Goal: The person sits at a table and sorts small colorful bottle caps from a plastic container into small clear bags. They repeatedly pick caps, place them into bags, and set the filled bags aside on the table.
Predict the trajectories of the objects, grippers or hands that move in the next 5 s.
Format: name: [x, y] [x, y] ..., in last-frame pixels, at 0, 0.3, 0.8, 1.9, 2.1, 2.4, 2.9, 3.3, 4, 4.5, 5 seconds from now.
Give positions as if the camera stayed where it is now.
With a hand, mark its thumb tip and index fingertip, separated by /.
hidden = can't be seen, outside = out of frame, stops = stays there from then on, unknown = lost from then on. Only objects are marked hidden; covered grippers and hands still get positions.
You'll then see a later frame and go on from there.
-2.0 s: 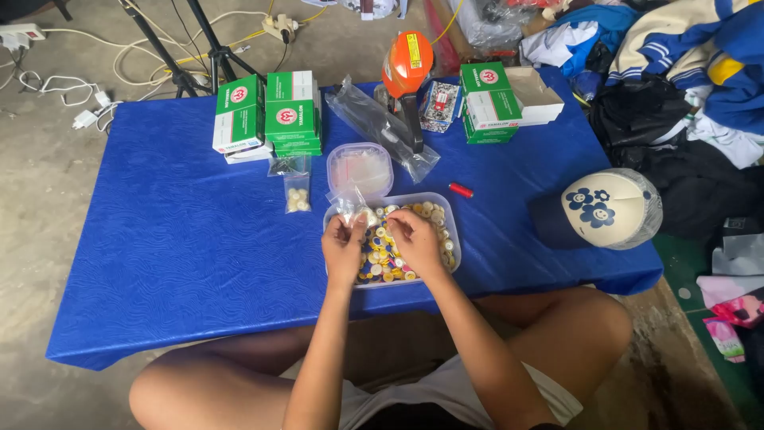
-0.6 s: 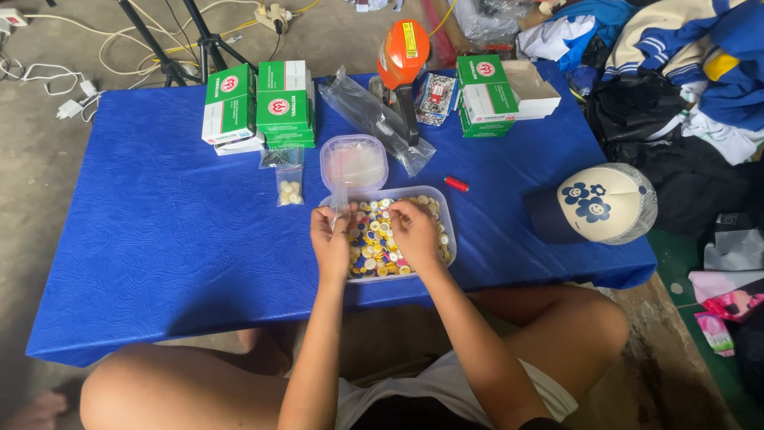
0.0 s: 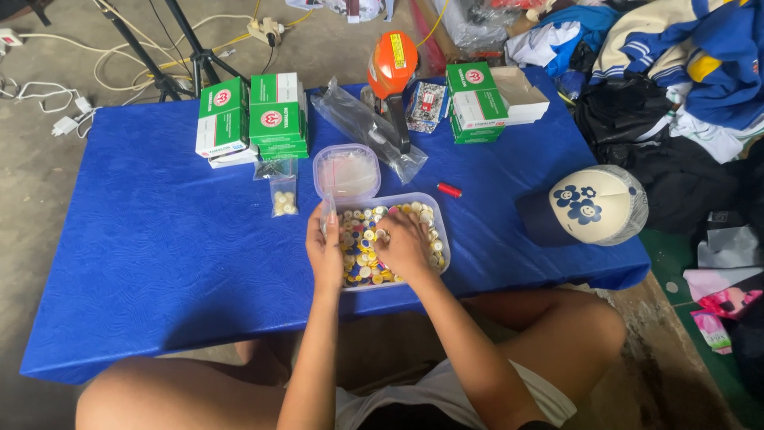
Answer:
small clear zip bag: [330, 213] [330, 210] [322, 215] [333, 218] [330, 218] [335, 219] [335, 221] [354, 214] [357, 227] [371, 230] [366, 230]
small white cap: hidden hidden hidden hidden hidden hidden hidden hidden [405, 206] [382, 220] hidden
left hand: [330, 214]/[326, 203] [330, 213]/[329, 206] [327, 216]/[322, 211] [331, 214]/[335, 211] [331, 217]/[335, 210] [335, 217]/[333, 207] [336, 215]/[338, 214] [364, 210]/[352, 196] [374, 230]/[359, 212] [385, 238]/[372, 216] [384, 235]/[361, 225]
right hand: [378, 241]/[379, 232] [386, 231]/[385, 228] [379, 227]/[381, 223] [380, 225]/[381, 223] [378, 224]/[381, 223] [376, 222]/[380, 222] [375, 220]/[378, 219] [373, 213]/[375, 208] [405, 209]/[404, 200] [385, 217]/[382, 212] [397, 206]/[382, 199]

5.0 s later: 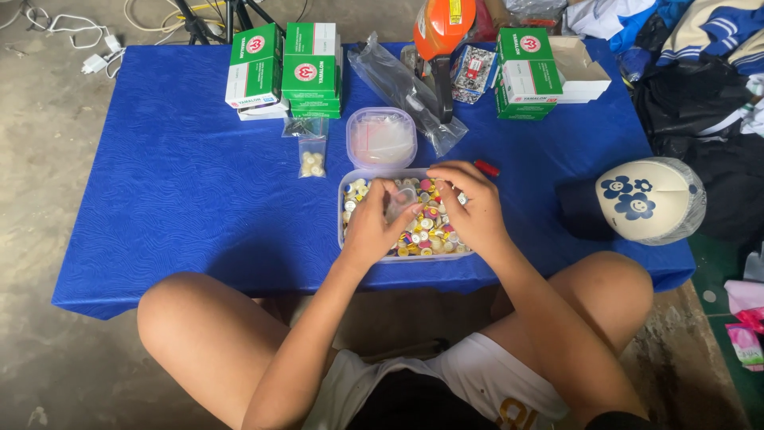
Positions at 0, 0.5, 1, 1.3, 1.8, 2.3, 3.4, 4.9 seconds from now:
small clear zip bag: [402, 203] [399, 187] [406, 189] [412, 185] [412, 180] [414, 187] [373, 185] [380, 186]
left hand: [421, 210]/[397, 197] [404, 194]/[390, 181] [406, 198]/[400, 198] [413, 199]/[410, 194] [406, 192]/[405, 185] [413, 204]/[408, 193] [377, 184]/[374, 175] [396, 187]/[382, 161]
right hand: [439, 181]/[425, 171] [404, 220]/[412, 219] [417, 205]/[415, 195] [421, 197]/[417, 195] [417, 201]/[413, 194] [414, 208]/[419, 200] [423, 230]/[424, 223] [432, 216]/[423, 207]

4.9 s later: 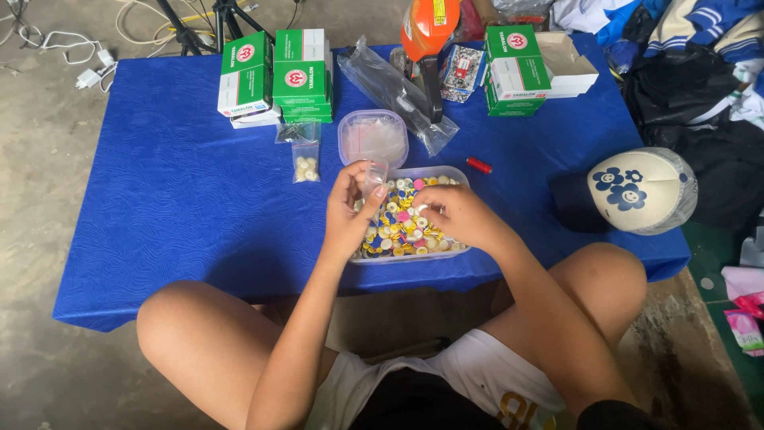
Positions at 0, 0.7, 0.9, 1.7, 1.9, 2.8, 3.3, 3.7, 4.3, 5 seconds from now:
small clear zip bag: [371, 186] [399, 204] [399, 204] [397, 204] [399, 212] [406, 182] [409, 174] [410, 175] [398, 181] [392, 187]
small white cap: [419, 209] [420, 187] [415, 193] hidden hidden hidden hidden hidden hidden hidden
left hand: [386, 187]/[372, 162] [415, 213]/[404, 191] [417, 214]/[405, 190] [415, 215]/[388, 199] [413, 215]/[384, 211] [407, 206]/[391, 214] [408, 203]/[401, 197] [405, 203]/[404, 200] [402, 202]/[388, 205] [399, 200]/[385, 212]
right hand: [424, 215]/[415, 206] [424, 188]/[421, 181] [420, 194]/[416, 189] [429, 202]/[412, 186] [413, 240]/[406, 213] [402, 220]/[406, 212] [409, 205]/[413, 202] [415, 203]/[411, 190] [404, 213]/[406, 192] [409, 211]/[408, 189]

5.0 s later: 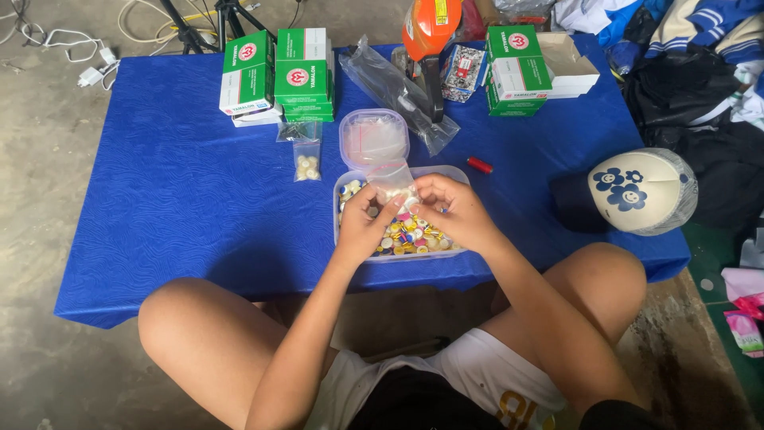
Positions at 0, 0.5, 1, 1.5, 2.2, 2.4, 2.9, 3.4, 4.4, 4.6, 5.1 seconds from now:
small clear zip bag: [394, 186] [397, 198] [384, 201] [371, 198] [371, 196] [369, 197] [367, 195] [369, 193] [388, 195] [397, 202] [405, 211]
small white cap: hidden hidden hidden hidden [418, 210] [418, 211] [421, 209] [406, 219] [443, 183] [444, 183] [420, 200]
left hand: [401, 199]/[387, 211] [405, 199]/[399, 192] [390, 188]/[406, 178] [355, 175]/[373, 164] [361, 179]/[377, 161] [359, 178]/[376, 161] [358, 177]/[372, 158] [361, 176]/[377, 162] [394, 192]/[395, 167] [417, 211]/[410, 176] [427, 226]/[418, 184]
right hand: [411, 210]/[410, 188] [413, 209]/[410, 189] [400, 226]/[394, 212] [421, 213]/[416, 193] [424, 211]/[415, 208] [424, 210]/[412, 206] [421, 209]/[411, 204] [411, 224]/[397, 216] [440, 183]/[439, 168] [444, 182]/[444, 169] [424, 200]/[418, 194]

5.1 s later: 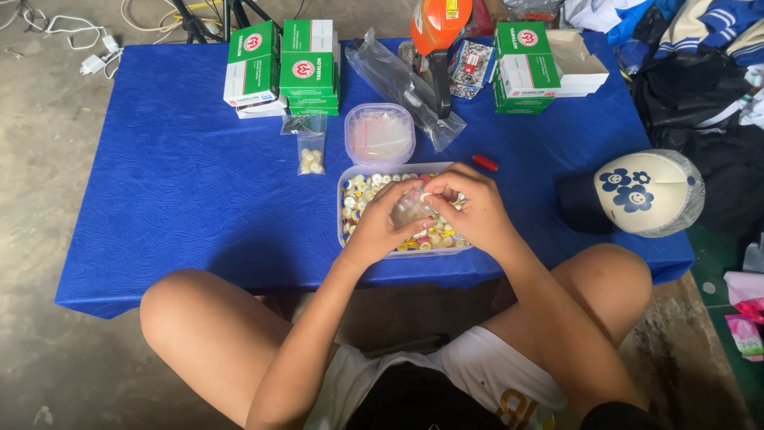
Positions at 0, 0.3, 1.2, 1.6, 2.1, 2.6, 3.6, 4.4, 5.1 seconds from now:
small clear zip bag: [411, 208] [408, 204] [418, 189] [406, 189] [408, 185] [380, 166] [364, 166] [370, 175] [387, 184]
small white cap: hidden hidden hidden hidden hidden hidden hidden [423, 196] [432, 177]
left hand: [432, 224]/[425, 181] [430, 218]/[418, 178] [414, 209]/[408, 190] [410, 207]/[398, 200] [411, 204]/[405, 191] [393, 180]/[385, 177] [376, 175]/[372, 165] [383, 178]/[378, 169] [380, 174]/[393, 170]
right hand: [430, 198]/[424, 191] [428, 191]/[424, 184] [410, 222]/[409, 196] [404, 219]/[409, 214] [413, 215]/[419, 214] [447, 176]/[440, 169] [425, 201]/[420, 197] [420, 201]/[417, 194] [436, 179]/[429, 166]

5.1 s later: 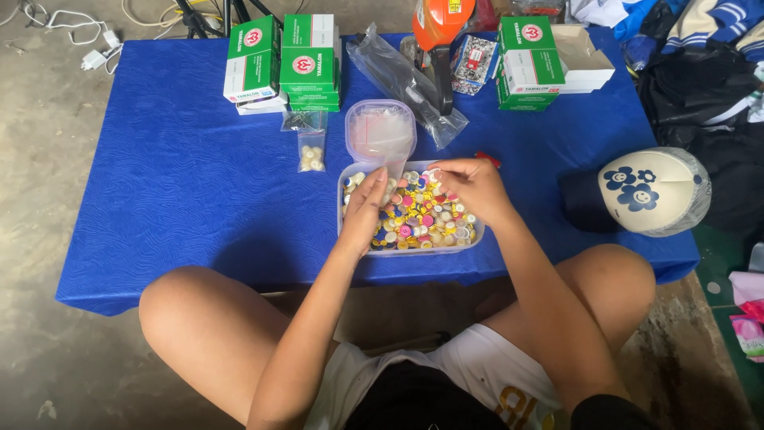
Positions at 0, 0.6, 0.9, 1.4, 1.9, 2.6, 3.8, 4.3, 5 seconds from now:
small clear zip bag: [389, 182] [404, 189] [414, 192] [414, 191] [387, 181] [388, 183] [394, 192] [410, 199] [411, 198]
small white cap: [434, 174] [452, 171] [441, 177] hidden hidden hidden hidden hidden hidden
small white cap: hidden hidden hidden hidden hidden [444, 194] [454, 184] [459, 173] [455, 182]
left hand: [382, 172]/[395, 167] [399, 176]/[413, 173] [412, 189]/[421, 187] [405, 185]/[422, 182] [410, 197]/[405, 171] [394, 184]/[401, 166] [383, 176]/[401, 167] [415, 193]/[421, 179] [419, 199]/[422, 171]
right hand: [439, 177]/[432, 164] [451, 176]/[450, 162] [442, 182]/[440, 172] [445, 174]/[438, 163] [442, 222]/[432, 213] [450, 195]/[437, 187] [457, 185]/[450, 176] [464, 174]/[460, 159] [447, 191]/[442, 168]

